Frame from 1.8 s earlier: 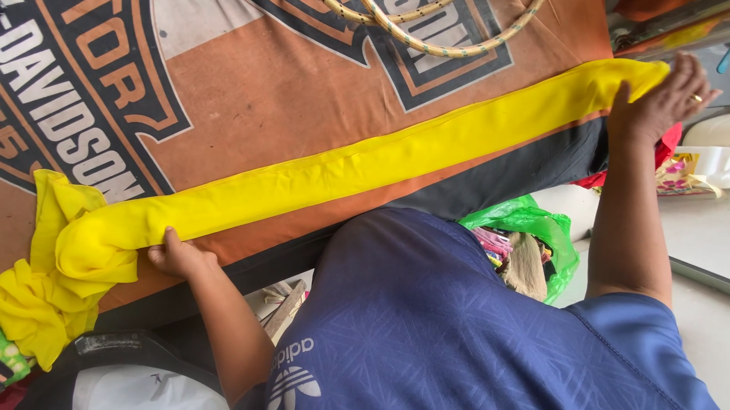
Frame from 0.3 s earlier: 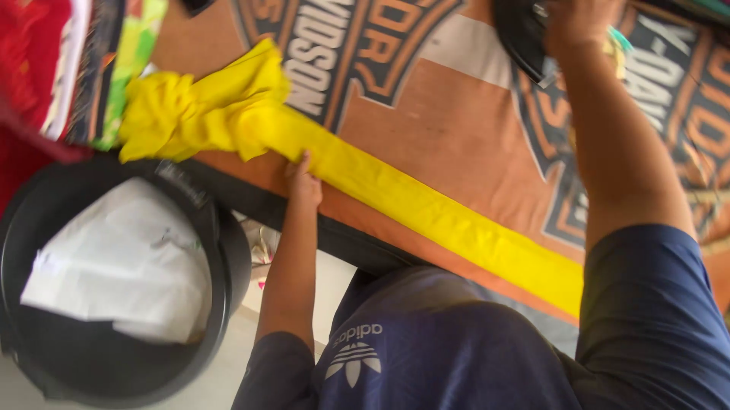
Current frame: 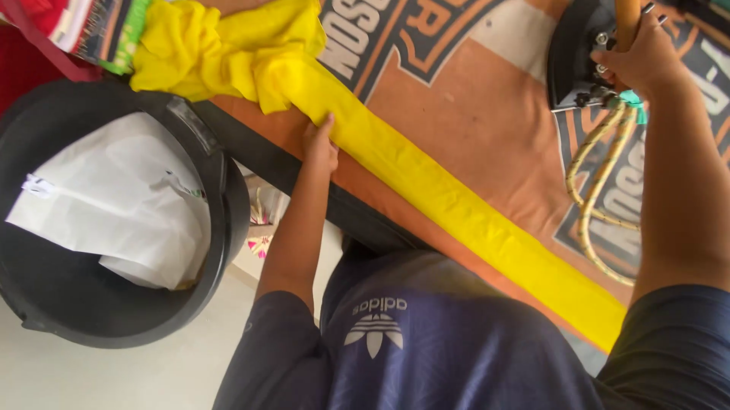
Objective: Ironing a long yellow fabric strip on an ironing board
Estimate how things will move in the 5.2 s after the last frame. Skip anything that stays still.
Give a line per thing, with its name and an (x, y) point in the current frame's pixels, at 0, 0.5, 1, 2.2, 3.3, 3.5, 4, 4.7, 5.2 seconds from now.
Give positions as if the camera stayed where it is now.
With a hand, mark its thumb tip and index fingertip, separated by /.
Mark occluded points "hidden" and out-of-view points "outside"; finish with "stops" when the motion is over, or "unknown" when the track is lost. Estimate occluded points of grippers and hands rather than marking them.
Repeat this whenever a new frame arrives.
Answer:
long yellow fabric strip: (382, 154) (380, 142) (327, 106) (345, 113) (364, 128) (373, 131) (402, 180) (393, 178) (386, 174)
black iron with wooden handle: (593, 55) (531, 271) (409, 165) (544, 230) (515, 19) (515, 19) (515, 19) hidden hidden
left hand: (330, 112)/(326, 107) (319, 92)/(312, 88) (219, 30)/(217, 15) (305, 113)/(296, 87) (283, 116)/(269, 88) (286, 113)/(270, 83) (296, 143)/(280, 116) (272, 132)/(269, 133) (286, 121)/(294, 100)
right hand: (597, 52)/(625, 35) (560, 297)/(559, 270) (420, 180)/(421, 172) (555, 264)/(555, 247) (407, 181)/(416, 167) (424, 186)/(428, 182) (604, 326)/(615, 315) (470, 228)/(472, 224) (463, 229)/(477, 213)

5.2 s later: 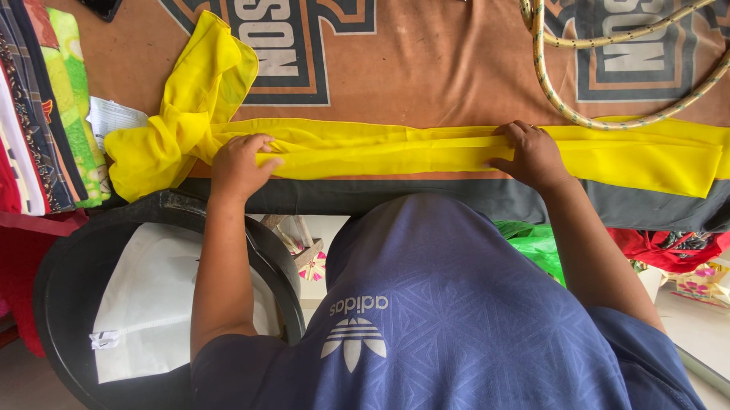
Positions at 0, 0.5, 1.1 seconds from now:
right hand: (493, 157)/(499, 136) (488, 141)/(492, 135) (486, 135)/(492, 133)

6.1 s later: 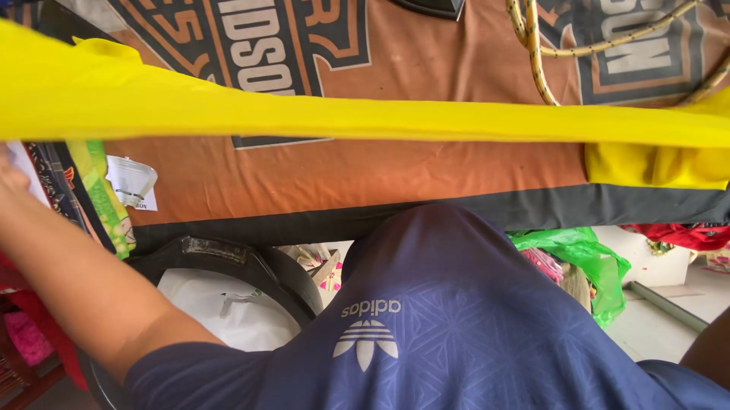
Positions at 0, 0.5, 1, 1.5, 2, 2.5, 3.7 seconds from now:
long yellow fabric strip: hidden (376, 175) (399, 175) (421, 171) (432, 172) (437, 168) (357, 187)
black iron with wooden handle: (433, 7) (433, 7) (433, 7) (433, 7) (433, 7) (433, 7) outside

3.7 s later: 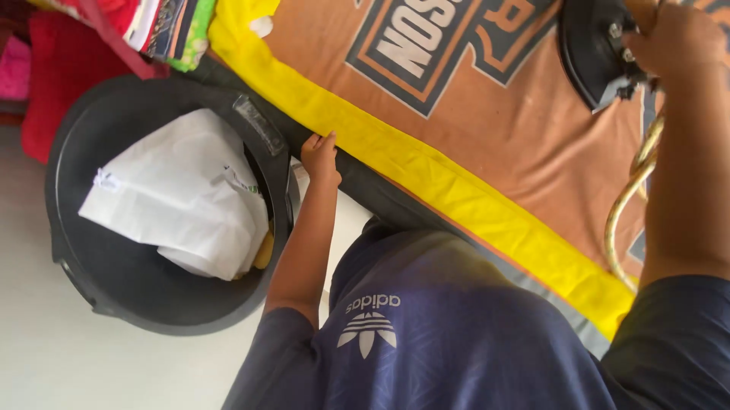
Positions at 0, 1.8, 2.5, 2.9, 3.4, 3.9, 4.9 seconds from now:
long yellow fabric strip: (411, 165) (466, 214) (482, 226) (479, 207) (469, 199) (449, 191) (398, 152)
black iron with wooden handle: (610, 46) (667, 213) (667, 213) (667, 213) (667, 213) (673, 152) (509, 227)
left hand: (332, 132)/(323, 129) (397, 175)/(416, 171) (415, 171)/(414, 175) (419, 183)/(425, 159) (414, 149)/(416, 128) (355, 172)/(341, 160) (317, 104)/(317, 115)

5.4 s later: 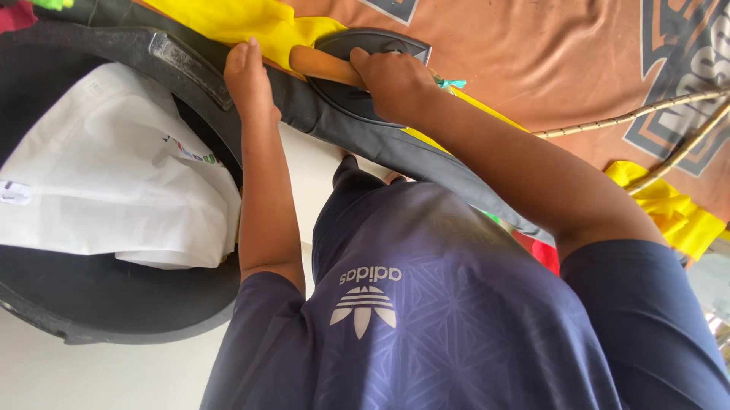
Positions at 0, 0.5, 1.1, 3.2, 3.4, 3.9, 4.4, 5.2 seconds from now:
long yellow fabric strip: (268, 28) (397, 95) (456, 130) (476, 129) (478, 122) (436, 87) (418, 64) (420, 72)
black iron with wooden handle: (354, 74) (536, 176) (675, 36) outside stops
left hand: (252, 43)/(261, 50) (257, 36)/(253, 37) (266, 37)/(259, 43) (279, 17)/outside outside outside outside outside
right hand: (391, 93)/(371, 79) (557, 198)/(560, 174) (694, 47)/(720, 37) (631, 197)/(647, 196) (582, 176)/(604, 165) (547, 160)/(568, 147) (539, 161)/(561, 144) (539, 159)/(562, 147)

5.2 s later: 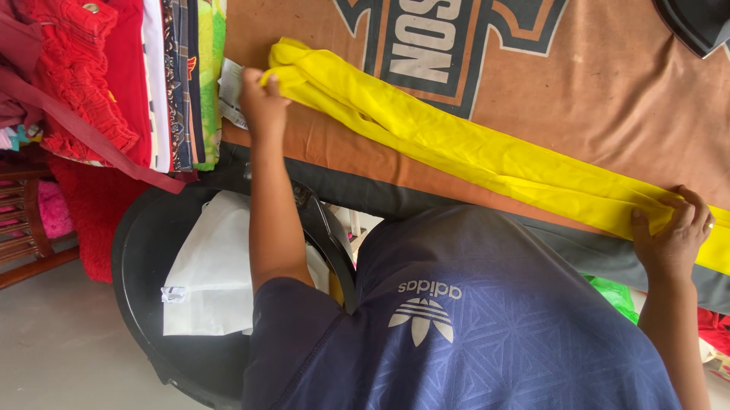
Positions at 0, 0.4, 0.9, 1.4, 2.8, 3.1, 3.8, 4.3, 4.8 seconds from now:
long yellow fabric strip: (485, 157) (488, 162) (508, 160) (543, 176) (476, 149) (490, 104) (471, 172) stops
left hand: (270, 78)/(265, 80) (242, 103)/(249, 98) (292, 53)/(276, 20) (294, 65)/(295, 48) (241, 83)/(242, 77) (204, 23)/(209, 19) (250, 149)/(267, 141) (272, 114)/(274, 101) (262, 130)/(258, 120)
right hand: (638, 212)/(664, 198) (639, 212)/(663, 198) (664, 203)/(668, 197) (617, 198)/(626, 195) (653, 188)/(645, 181) outside (635, 233)/(630, 225) (635, 232)/(626, 226) (630, 233)/(619, 224)

